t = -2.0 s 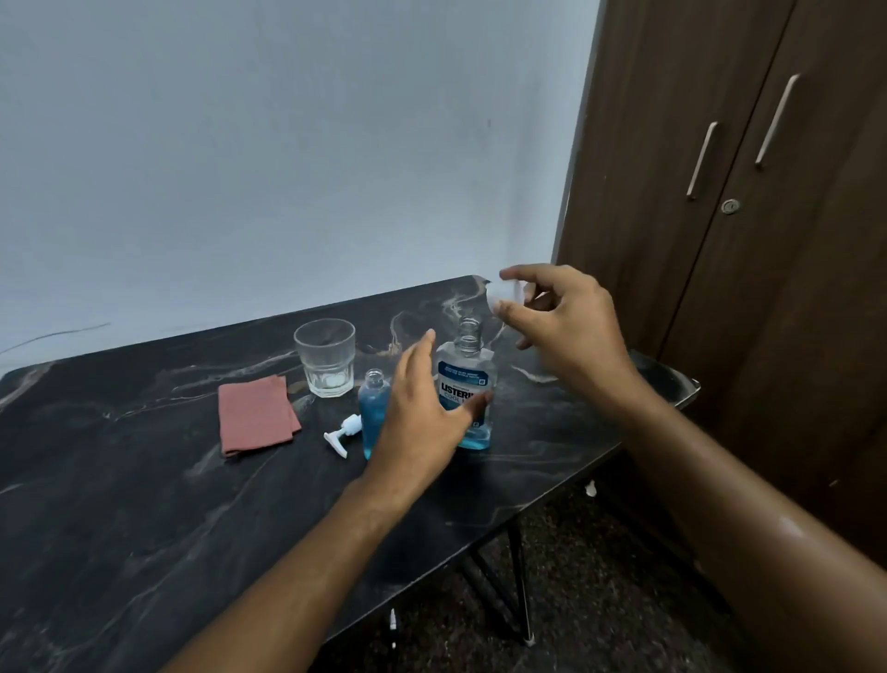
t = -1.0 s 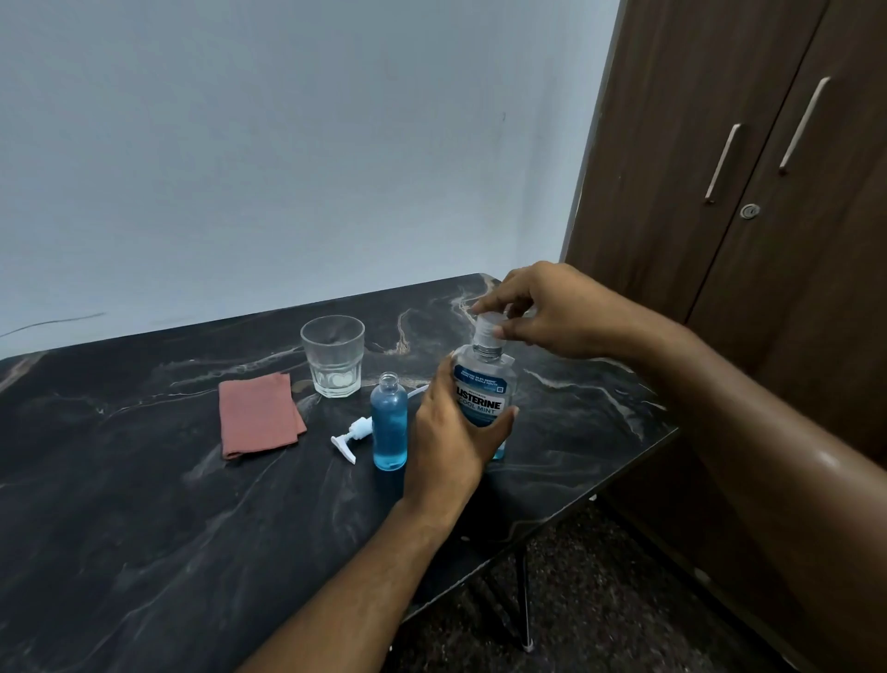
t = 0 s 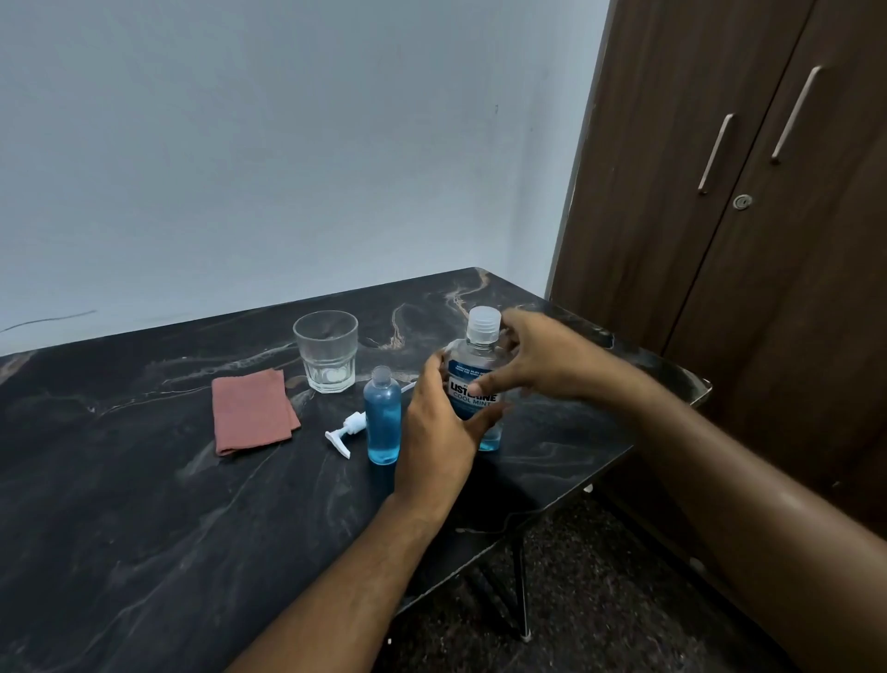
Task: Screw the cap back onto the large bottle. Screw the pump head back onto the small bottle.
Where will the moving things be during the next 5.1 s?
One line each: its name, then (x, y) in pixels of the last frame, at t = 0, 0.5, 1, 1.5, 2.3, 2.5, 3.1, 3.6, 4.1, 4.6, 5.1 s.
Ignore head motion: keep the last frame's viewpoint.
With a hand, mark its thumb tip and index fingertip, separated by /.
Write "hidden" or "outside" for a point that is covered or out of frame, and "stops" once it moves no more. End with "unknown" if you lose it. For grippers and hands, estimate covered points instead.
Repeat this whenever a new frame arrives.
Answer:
Listerine mouthwash bottle: (474, 391) (504, 373) (493, 374) stops
translucent white bottle cap: (484, 323) (514, 306) stops
small bottle of blue liquid: (383, 418) (383, 418) (383, 418) (348, 412) (338, 415) (350, 416) stops
white pump head with tube: (349, 427) (349, 427) (349, 427) (367, 381) (404, 288) (415, 249) (418, 243) (349, 330) (344, 355) stops
left hand: (509, 402)/(446, 348) (473, 413)/(453, 371) (403, 426)/(350, 376) (372, 411)/(349, 387) (367, 416)/(344, 389) (375, 424)/(356, 392) (372, 420)/(351, 391) (379, 418)/(355, 390) (375, 417)/(350, 390) stops
right hand: (468, 391)/(476, 343) (496, 367)/(515, 343) (505, 382)/(508, 348) (384, 424)/(355, 400) (404, 302)/(418, 279) (417, 260)/(430, 249) (420, 258)/(432, 249) (358, 344)/(364, 320) (356, 364)/(357, 350) (356, 370)/(353, 348) (322, 379)/(356, 356)

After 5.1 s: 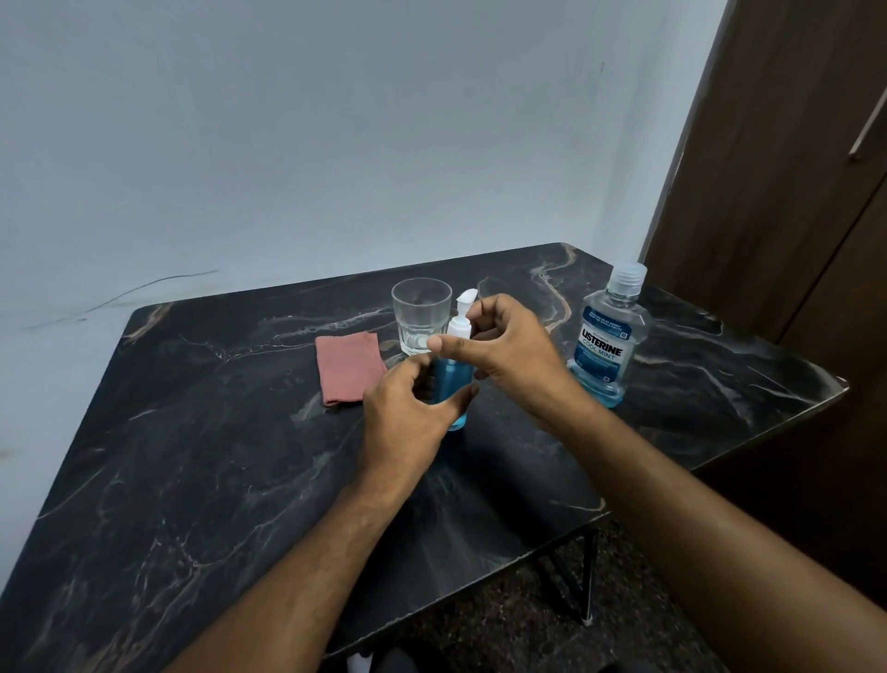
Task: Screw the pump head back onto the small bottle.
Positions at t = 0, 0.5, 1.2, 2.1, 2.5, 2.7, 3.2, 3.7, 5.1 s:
left hand: (476, 384)/(446, 355) (476, 385)/(449, 354) (475, 383)/(444, 356) (476, 385)/(448, 354) (477, 388)/(452, 359) (477, 386)/(450, 357) (476, 384)/(445, 356) (473, 388)/(438, 369) (457, 386)/(450, 385)
right hand: (430, 341)/(460, 321) (439, 339)/(465, 336) (438, 336)/(458, 323) (454, 333)/(455, 321) (445, 334)/(459, 328) (439, 336)/(459, 327) (435, 338)/(456, 330) (427, 326)/(461, 335) (434, 358)/(434, 348)

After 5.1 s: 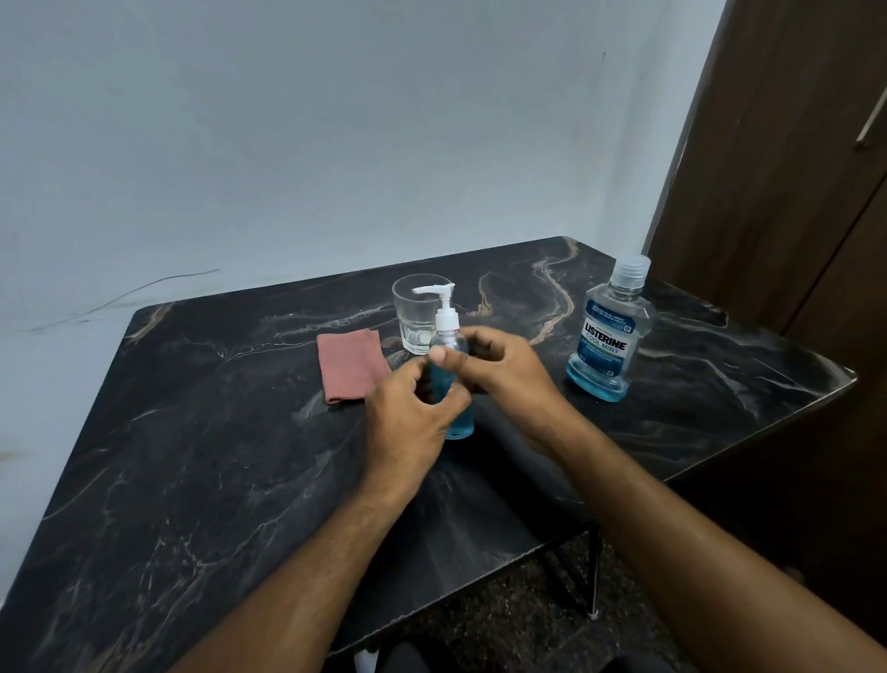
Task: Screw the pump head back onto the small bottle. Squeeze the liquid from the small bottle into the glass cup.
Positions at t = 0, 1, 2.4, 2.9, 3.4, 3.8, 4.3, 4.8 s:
small bottle of blue liquid: (450, 386) (536, 379) (532, 391) stops
white pump head with tube: (446, 309) (529, 308) (500, 334) stops
clear glass cup: (421, 312) (421, 312) (448, 360) (446, 356) stops
left hand: (459, 382)/(452, 381) (467, 332)/(378, 294) (467, 405)/(435, 333) (468, 401)/(431, 326) stops
right hand: (435, 354)/(436, 344) (506, 353)/(541, 281) (494, 382)/(487, 315) (491, 385)/(481, 309) stops

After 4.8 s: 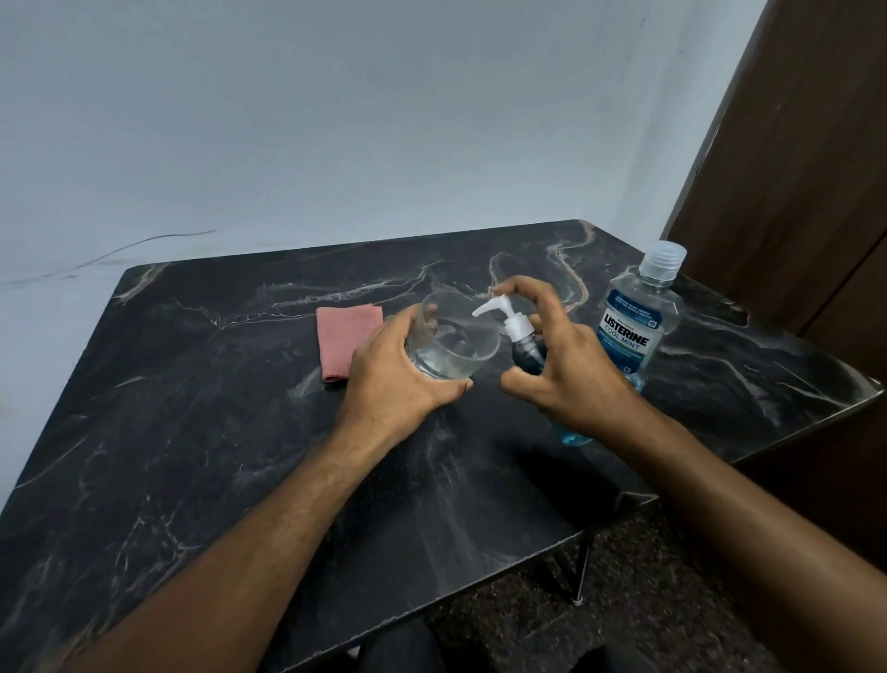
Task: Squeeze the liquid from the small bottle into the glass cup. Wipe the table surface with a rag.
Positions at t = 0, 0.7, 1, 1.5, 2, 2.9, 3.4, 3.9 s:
Listerine mouthwash bottle: (632, 334) (632, 334) (632, 334) (632, 334) (632, 334) (632, 334) (629, 337) (568, 272)
translucent white bottle cap: (663, 261) (663, 261) (663, 261) (663, 261) (663, 261) (663, 261) (656, 262) (589, 209)
small bottle of blue liquid: (546, 387) (545, 387) (547, 379) (541, 376) (518, 324) (497, 309) stops
white pump head with tube: (513, 318) (518, 313) (540, 300) (564, 303) (538, 256) (505, 252) stops
clear glass cup: (452, 334) (451, 333) (425, 332) (424, 304) stops
left hand: (473, 385)/(435, 306) (473, 383)/(431, 308) (466, 353)/(409, 307) (463, 320)/(405, 284) (464, 330)/(404, 287) (428, 358)/(390, 294) (432, 359)/(396, 298) (419, 361)/(385, 307)
right hand: (504, 373)/(498, 292) (508, 373)/(506, 276) (515, 353)/(536, 263) (525, 352)/(547, 272) (496, 306)/(531, 236) (552, 264)/(551, 209) (608, 323)/(659, 265) (575, 265)/(590, 216)

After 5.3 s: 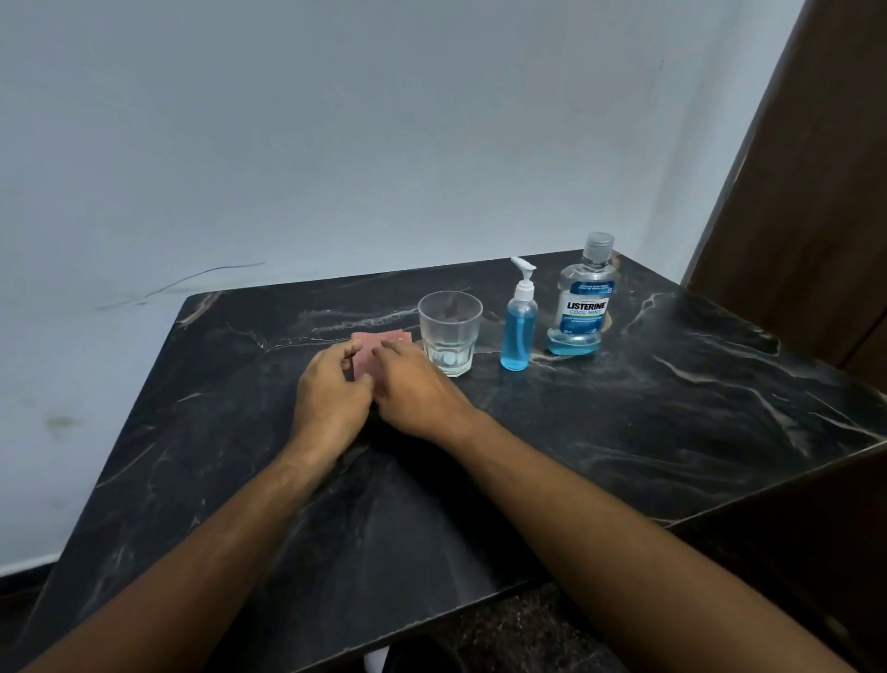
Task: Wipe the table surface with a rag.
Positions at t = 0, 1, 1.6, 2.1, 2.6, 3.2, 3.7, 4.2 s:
folded pink rag: (378, 355) (597, 395) (626, 384) (646, 390) (542, 429) (549, 427) (432, 446) (396, 440)
left hand: (361, 373)/(358, 338) (493, 429)/(472, 388) (514, 421)/(490, 382) (559, 423)/(530, 383) (546, 416)/(520, 386) (517, 423)/(489, 389) (427, 404)/(407, 394) (390, 404)/(369, 376)
right hand: (373, 383)/(380, 366) (606, 425)/(603, 385) (631, 400)/(621, 380) (662, 422)/(640, 384) (561, 475)/(525, 425) (579, 455)/(544, 418) (431, 497)/(399, 444) (407, 456)/(386, 436)

